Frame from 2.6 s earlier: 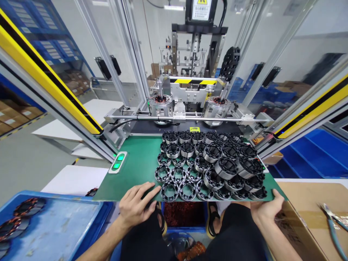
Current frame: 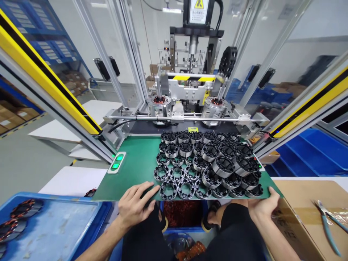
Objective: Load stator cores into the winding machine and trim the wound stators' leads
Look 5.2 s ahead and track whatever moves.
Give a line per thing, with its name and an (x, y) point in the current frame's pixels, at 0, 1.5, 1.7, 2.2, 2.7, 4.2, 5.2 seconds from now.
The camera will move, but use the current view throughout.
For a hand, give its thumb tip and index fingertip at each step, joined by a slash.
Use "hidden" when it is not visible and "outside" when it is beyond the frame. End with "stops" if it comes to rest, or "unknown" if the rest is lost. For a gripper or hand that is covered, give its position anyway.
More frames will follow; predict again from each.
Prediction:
right hand: (266, 190)/(269, 189) (268, 187)/(269, 183) (268, 186)/(267, 185) stops

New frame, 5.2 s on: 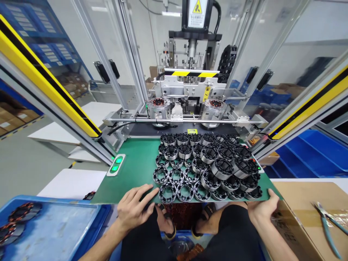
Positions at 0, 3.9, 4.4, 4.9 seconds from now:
left hand: (150, 198)/(156, 190) (166, 199)/(169, 186) (159, 197)/(163, 187) (159, 196)/(148, 173)

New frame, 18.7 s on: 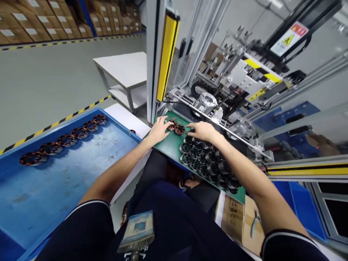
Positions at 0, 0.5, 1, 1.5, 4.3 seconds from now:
bare black and silver stator core: hidden (183, 158) (194, 156) (200, 162) (205, 151)
bare black and silver stator core: hidden (194, 164) (220, 162) (234, 164) (237, 125)
left hand: (168, 132)/(172, 125) (183, 169)/(185, 163) (191, 164)/(181, 162) (196, 172)/(185, 167) (197, 150)/(197, 151)
right hand: (192, 136)/(191, 129) (196, 170)/(195, 170) (216, 171)/(217, 173) (234, 167)/(220, 153) (210, 160)/(196, 149)

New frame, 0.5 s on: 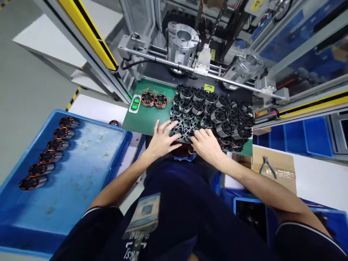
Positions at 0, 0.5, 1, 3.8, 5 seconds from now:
bare black and silver stator core: (175, 133) (175, 135) (182, 142) (180, 129) (186, 27)
bare black and silver stator core: (189, 136) (207, 136) (226, 136) (225, 60) hidden
left hand: (180, 144)/(180, 137) (178, 144)/(167, 143) (183, 153)/(172, 148) (174, 128)/(184, 123) (148, 114)/(146, 119)
right hand: (192, 141)/(192, 141) (206, 147)/(210, 145) (228, 139)/(209, 120) (190, 138)/(172, 127) (170, 18)/(188, 22)

